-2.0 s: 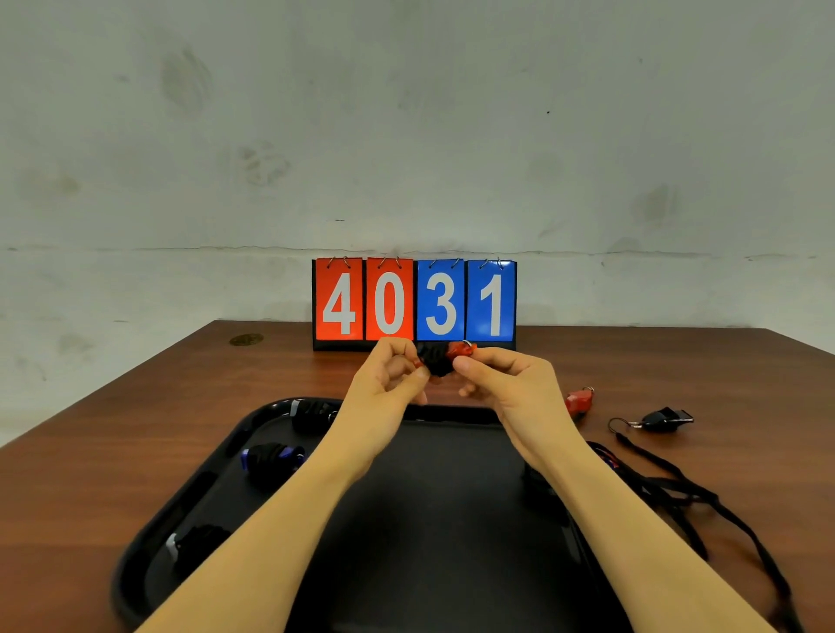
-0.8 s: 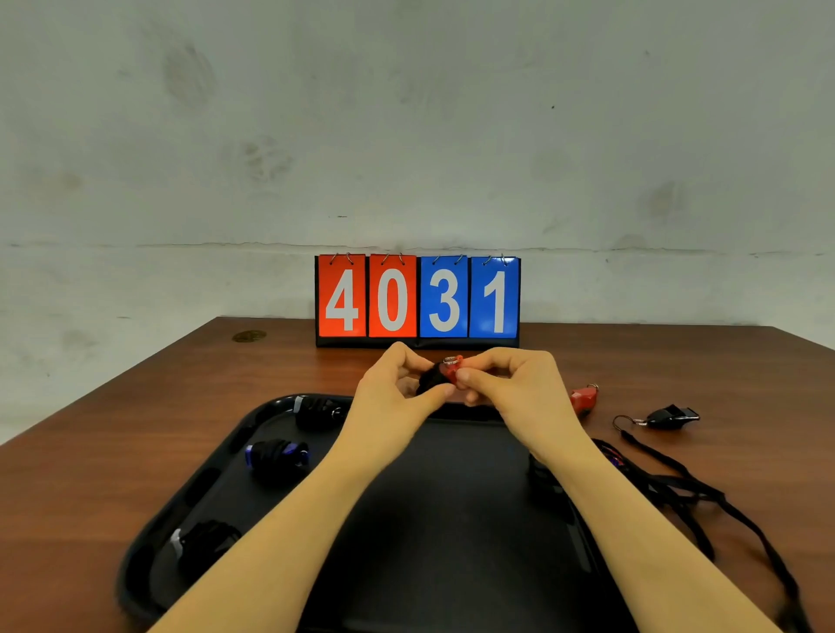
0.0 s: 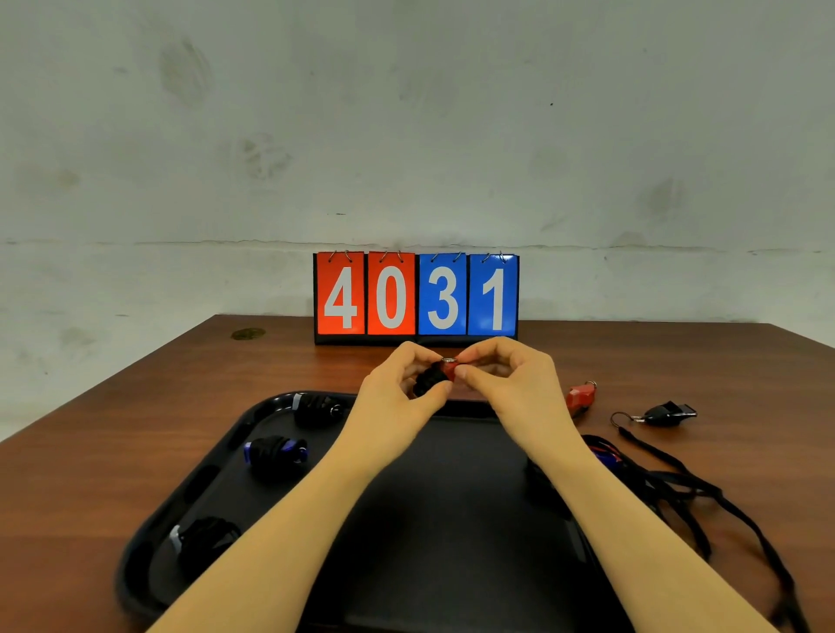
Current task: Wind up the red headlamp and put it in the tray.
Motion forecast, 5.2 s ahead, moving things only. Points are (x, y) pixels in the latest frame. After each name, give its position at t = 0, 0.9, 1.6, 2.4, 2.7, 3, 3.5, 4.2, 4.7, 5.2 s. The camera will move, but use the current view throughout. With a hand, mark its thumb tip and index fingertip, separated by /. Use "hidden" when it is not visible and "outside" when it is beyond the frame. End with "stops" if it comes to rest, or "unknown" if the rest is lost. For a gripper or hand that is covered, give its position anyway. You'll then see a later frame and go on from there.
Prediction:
red whistle-shaped headlamp with black strap: (436, 375) (430, 382) (428, 393) (436, 400) (432, 394) (429, 389) (429, 388) (429, 391) (428, 378) (437, 382)
left hand: (453, 381)/(451, 358) (436, 370)/(436, 369) (446, 386)/(444, 387) (446, 389)/(449, 391) (441, 378)/(445, 377) (435, 371)/(440, 370) (429, 367)/(433, 367) (433, 376)/(422, 354) (440, 370)/(426, 335) (446, 382)/(437, 351)
right hand: (455, 367)/(456, 356) (444, 378)/(435, 367) (446, 397)/(446, 390) (446, 409)/(452, 400) (445, 396)/(446, 390) (444, 390)/(438, 382) (441, 384)/(430, 371) (440, 390)/(430, 378) (444, 378)/(447, 366) (447, 378)/(446, 385)

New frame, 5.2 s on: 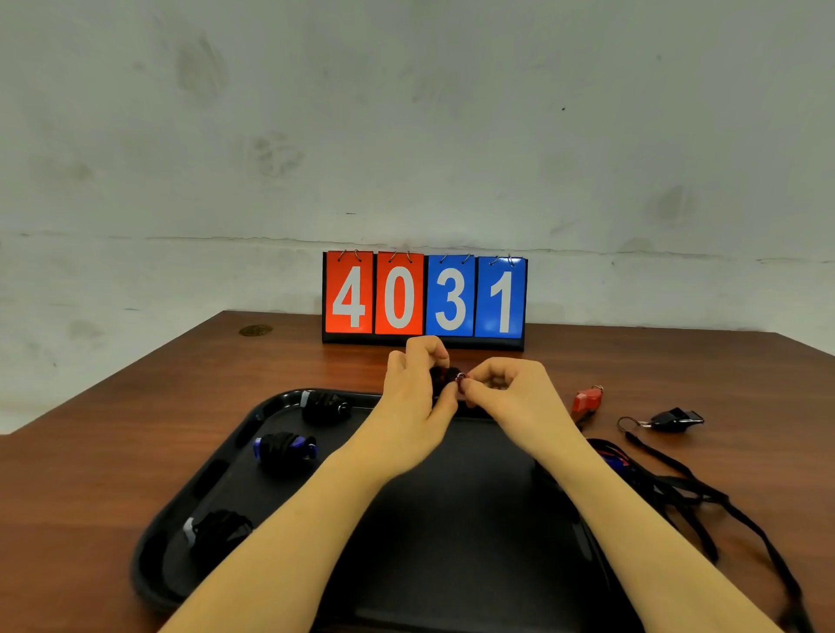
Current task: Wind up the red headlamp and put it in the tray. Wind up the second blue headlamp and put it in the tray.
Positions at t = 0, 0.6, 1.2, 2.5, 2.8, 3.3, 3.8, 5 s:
red whistle-shaped headlamp with black strap: (447, 382) (430, 369) (407, 405) (403, 416) stops
left hand: (456, 383)/(449, 352) (447, 376)/(446, 339) (405, 408)/(420, 384) (485, 427)/(488, 415) (536, 450)/(542, 437) (548, 443)/(543, 418) (606, 421)/(614, 409) (469, 228)/(473, 224)
right hand: (458, 379)/(456, 386) (449, 365)/(455, 382) (432, 408)/(423, 414) (522, 414)/(509, 413) (545, 455)/(564, 446) (566, 423)/(553, 424) (599, 374)/(588, 364) (597, 360)/(584, 360)

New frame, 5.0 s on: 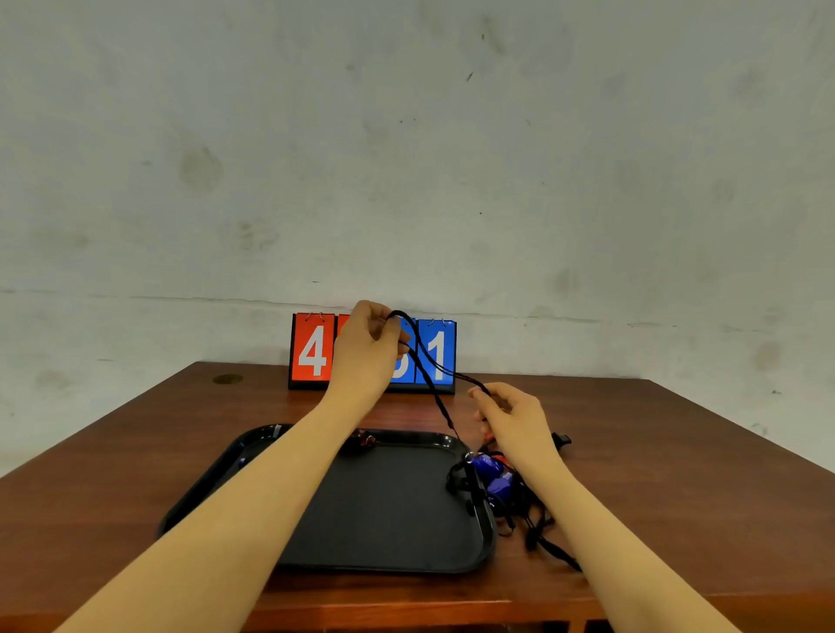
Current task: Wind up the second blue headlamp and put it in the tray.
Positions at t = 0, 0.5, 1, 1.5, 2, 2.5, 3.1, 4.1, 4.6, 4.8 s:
blue whistle-shaped headlamp with black strap: (485, 466) (465, 463) (422, 420) (395, 415) (383, 399) (390, 397) (398, 402) (392, 394) stops
left hand: (393, 313)/(396, 311) (403, 327)/(408, 322) (405, 405)/(406, 384) (417, 420)/(405, 400) (389, 406)/(391, 388) (390, 402)/(398, 387) (402, 416)/(406, 386) (378, 394)/(383, 380) (380, 395)/(385, 388) (380, 393)/(384, 387)
right hand: (474, 391)/(467, 392) (432, 409)/(433, 423) (428, 350)/(419, 352) (450, 368)/(443, 372) (425, 403)/(430, 394) (410, 393)/(404, 391) (420, 384)/(415, 393) (426, 387)/(421, 390) (443, 380)/(428, 380) (449, 385)/(436, 372)

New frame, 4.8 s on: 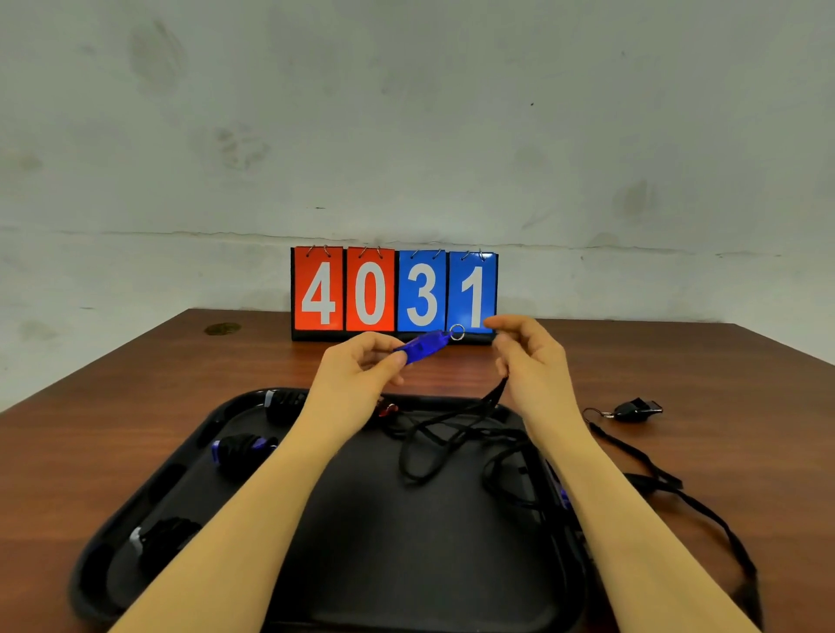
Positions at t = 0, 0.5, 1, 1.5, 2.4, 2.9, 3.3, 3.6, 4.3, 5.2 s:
blue whistle-shaped headlamp with black strap: (423, 346) (424, 322) (415, 338) (446, 380) (451, 339) (429, 342) (445, 367) (471, 391) (417, 326) (442, 375)
left hand: (403, 351)/(409, 344) (407, 343)/(415, 334) (401, 347)/(402, 339) (431, 381)/(437, 363) (426, 359)/(423, 343) (407, 350)/(409, 336) (424, 364)/(431, 350) (444, 386)/(456, 372) (396, 341)/(396, 326) (417, 366)/(427, 351)
right hand: (500, 339)/(482, 322) (463, 352)/(444, 329) (420, 387)/(408, 376) (444, 365)/(432, 355) (450, 364)/(441, 370) (437, 373)/(424, 381) (458, 348)/(446, 342) (469, 343)/(463, 335) (432, 369)/(417, 384) (460, 347)/(451, 349)

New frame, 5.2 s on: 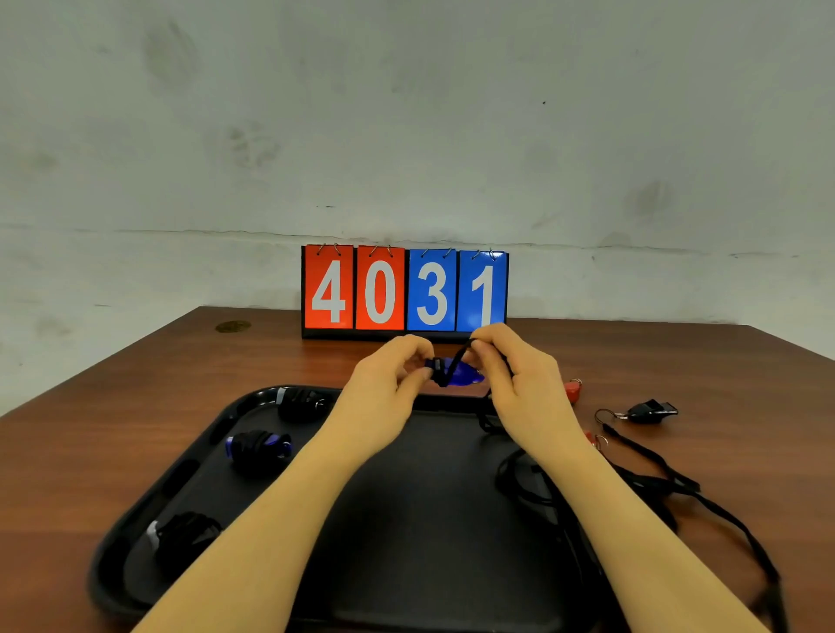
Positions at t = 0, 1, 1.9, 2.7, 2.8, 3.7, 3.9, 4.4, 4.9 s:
blue whistle-shaped headlamp with black strap: (455, 373) (448, 337) (449, 370) (462, 348) (453, 341) (437, 362) (450, 369) (466, 375) (453, 343)
left hand: (429, 364)/(440, 350) (424, 343)/(424, 332) (426, 360)/(435, 350) (435, 357)/(441, 343) (428, 349)/(432, 338) (415, 355)/(420, 344) (428, 361)/(435, 350) (440, 367)/(453, 359) (428, 352)/(433, 335)
right hand: (473, 345)/(464, 348) (451, 365)/(435, 383) (467, 354)/(454, 350) (476, 352)/(463, 364) (464, 356)/(454, 373) (461, 362)/(451, 357) (469, 353)/(457, 347) (478, 356)/(470, 347) (476, 352)/(474, 342)

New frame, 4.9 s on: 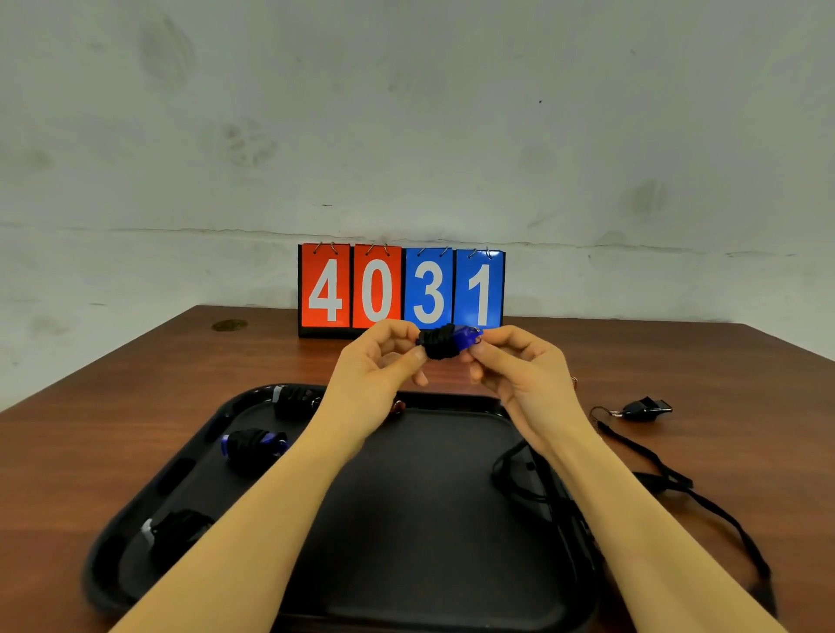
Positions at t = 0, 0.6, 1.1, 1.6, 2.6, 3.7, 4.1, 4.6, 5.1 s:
blue whistle-shaped headlamp with black strap: (449, 341) (444, 359) (433, 361) (429, 367) (424, 365) (422, 372) (435, 372) (423, 370) (420, 366)
left hand: (424, 350)/(428, 333) (443, 357)/(435, 339) (453, 373)/(434, 351) (446, 375)/(446, 343) (438, 371)/(437, 349) (434, 357)/(433, 362) (440, 349)/(442, 356) (429, 350)/(431, 348) (435, 355)/(429, 340)
right hand: (472, 350)/(470, 340) (458, 361)/(452, 348) (454, 363)/(447, 358) (448, 366)/(453, 360) (447, 369)/(437, 347) (439, 376)/(438, 365) (446, 370)/(447, 361) (436, 372)/(427, 352) (441, 367)/(442, 360)

